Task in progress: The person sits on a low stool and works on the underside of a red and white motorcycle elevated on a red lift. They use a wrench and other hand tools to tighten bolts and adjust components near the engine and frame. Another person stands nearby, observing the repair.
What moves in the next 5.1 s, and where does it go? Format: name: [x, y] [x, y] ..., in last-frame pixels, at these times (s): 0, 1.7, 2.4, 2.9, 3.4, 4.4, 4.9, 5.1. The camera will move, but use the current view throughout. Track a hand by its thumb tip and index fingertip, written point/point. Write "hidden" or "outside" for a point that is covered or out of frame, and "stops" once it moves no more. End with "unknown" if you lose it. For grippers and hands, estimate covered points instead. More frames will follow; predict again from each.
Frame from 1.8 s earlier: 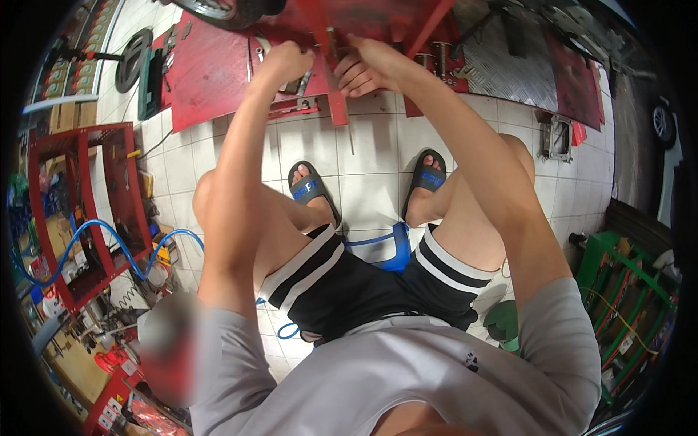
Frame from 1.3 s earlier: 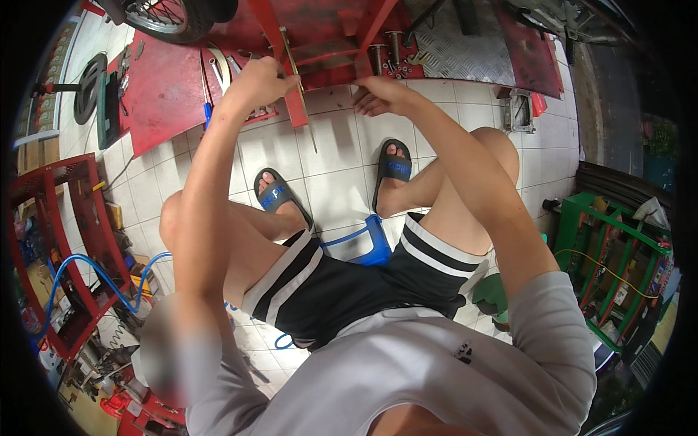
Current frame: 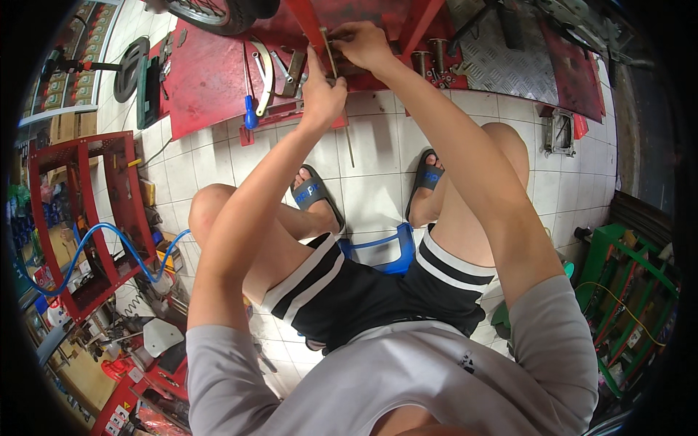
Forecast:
long curved brass bar: [339, 96] [347, 88] [346, 88] [357, 105] [353, 104] [344, 103] stops
slotted curved brass plate: [329, 52] [329, 52] [352, 71] [294, 78] [260, 68] [279, 33] stops
left hand: [340, 78]/[305, 47] [343, 68]/[338, 73] [347, 68]/[335, 70] [361, 59]/[353, 56] [364, 56]/[360, 42] [302, 40]/[307, 44] [301, 30]/[311, 37] [295, 24]/[312, 37]
right hand: [333, 44]/[332, 35] [441, 74]/[438, 74] [356, 55]/[359, 47] [298, 32]/[288, 27] [272, 63]/[271, 65] [332, 69]/[334, 34] [330, 71]/[327, 40] [332, 70]/[328, 40]

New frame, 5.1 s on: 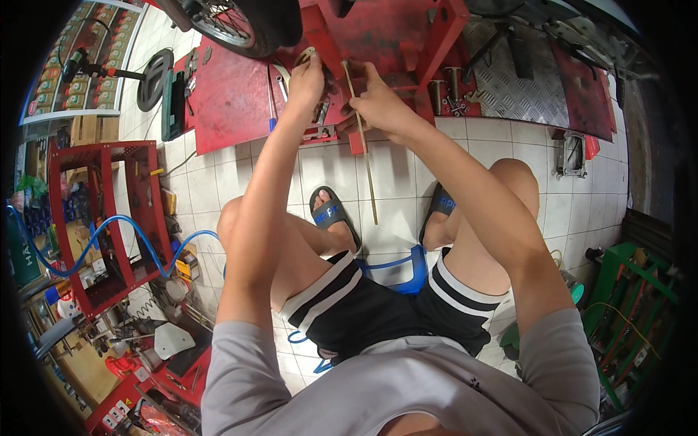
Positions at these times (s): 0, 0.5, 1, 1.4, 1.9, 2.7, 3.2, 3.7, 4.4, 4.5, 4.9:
long curved brass bar: [361, 136] [368, 136] [371, 135] [370, 134] [366, 133] [352, 97] [352, 95] [354, 98] [360, 97] [360, 97] [356, 89]
left hand: [315, 54]/[332, 67] [319, 56]/[333, 73] [328, 61]/[332, 65] [331, 59]/[338, 67] [330, 60]/[329, 59] [327, 57]/[335, 67] [326, 61]/[334, 63] [314, 59]/[312, 69] [354, 98]/[335, 96] [362, 99]/[342, 99] [372, 95]/[359, 102]
right hand: [351, 102]/[347, 72] [355, 102]/[354, 70] [356, 99]/[361, 66] [358, 101]/[357, 68] [359, 103]/[356, 66] [361, 98]/[355, 63] [359, 89]/[361, 57] [364, 82]/[354, 90] [470, 96]/[460, 100] [481, 88]/[469, 91] [402, 92]/[403, 98]

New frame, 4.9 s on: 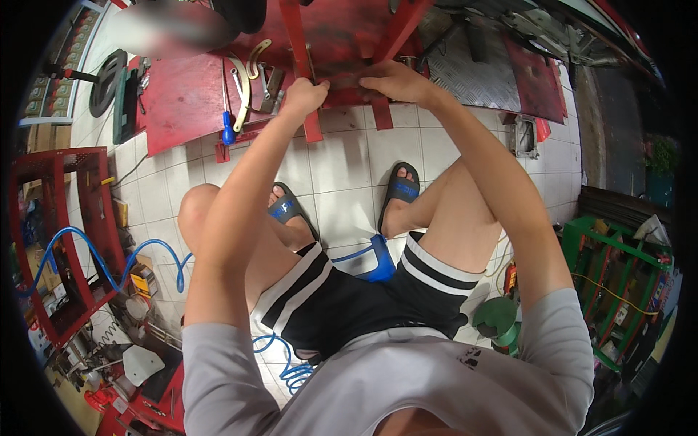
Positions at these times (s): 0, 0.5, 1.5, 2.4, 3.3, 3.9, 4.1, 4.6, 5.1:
long curved brass bar: [313, 78] [325, 106] [334, 124] [307, 150] [231, 103] [242, 91] [242, 97] stops
small steel bolt: [362, 78] [313, 46] [343, 54] [430, 85] hidden hidden hidden hidden hidden
left hand: [329, 83]/[314, 92] [324, 95]/[304, 89] [337, 111]/[325, 105] [316, 127]/[317, 120] [241, 92]/[239, 94] [227, 80]/[229, 78] [220, 76]/[222, 76] [222, 113]/[221, 111] [271, 136]/[268, 127]
right hand: [362, 76]/[362, 84] [311, 47]/[311, 42] [356, 56]/[353, 57] [426, 87]/[438, 89] [424, 98]/[428, 92] [424, 93]/[428, 91] [423, 90]/[428, 90] [435, 80]/[440, 81] [420, 146]/[414, 142]

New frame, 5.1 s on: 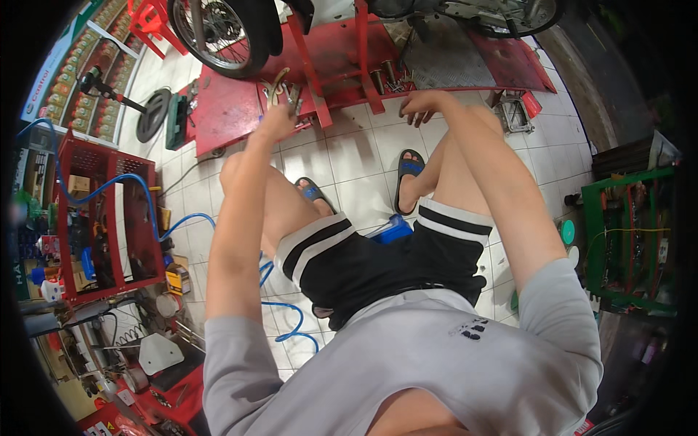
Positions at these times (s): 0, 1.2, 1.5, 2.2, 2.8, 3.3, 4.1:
left hand: [295, 115]/[293, 112] [255, 112]/[250, 115] [271, 109]/[270, 114] [298, 45]/[294, 41] [298, 47]/[292, 45] [289, 94]/[279, 100] [270, 114]/[277, 108]
right hand: [405, 111]/[403, 113] [426, 71]/[428, 75] [398, 83]/[395, 87] [365, 32]/[366, 23] [369, 47]/[375, 44] [383, 73]/[391, 78] [386, 78]/[390, 84]

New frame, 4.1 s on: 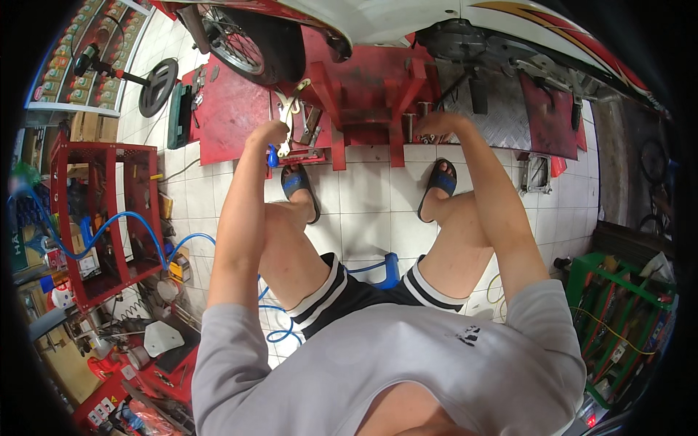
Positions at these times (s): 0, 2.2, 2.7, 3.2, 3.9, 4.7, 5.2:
long curved brass bar: [285, 118] [285, 118] [285, 118] [285, 118] [285, 118] [273, 103] [341, 161]
left hand: [280, 145]/[288, 132] outside unknown
right hand: [415, 132]/[417, 134] [420, 182]/[422, 175] [436, 172]/[437, 163] [612, 153]/[589, 111] [423, 145]/[420, 135] [420, 138]/[417, 127] [356, 156]/[345, 150]

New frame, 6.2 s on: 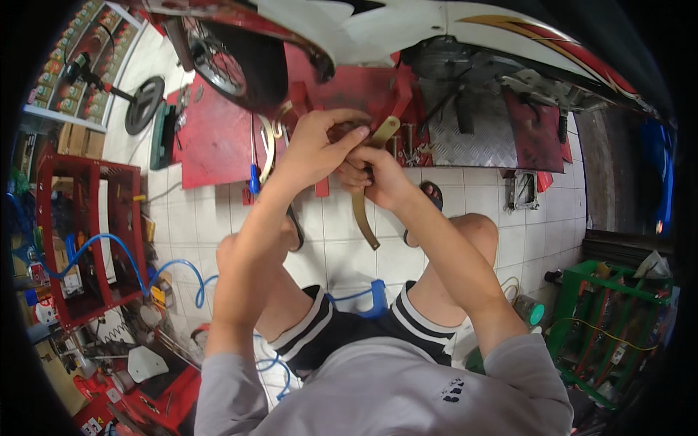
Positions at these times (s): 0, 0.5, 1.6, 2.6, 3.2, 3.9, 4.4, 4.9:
long curved brass bar: [358, 183] [355, 152] [314, 152] [340, 131] [348, 133] [346, 143] [350, 146] [349, 148]
left hand: [363, 128]/[364, 117] [346, 148]/[354, 138] [296, 143]/[297, 152] [314, 128]/[312, 122] [347, 127]/[341, 132] [341, 149]/[334, 143] [345, 155]/[341, 147] [345, 157]/[341, 147]
right hand: [349, 151]/[372, 163] [325, 162]/[326, 162] [321, 167]/[325, 151] [341, 139]/[345, 133] [356, 135]/[358, 138] [344, 144]/[351, 144] [352, 147]/[361, 149] [351, 147]/[363, 155]

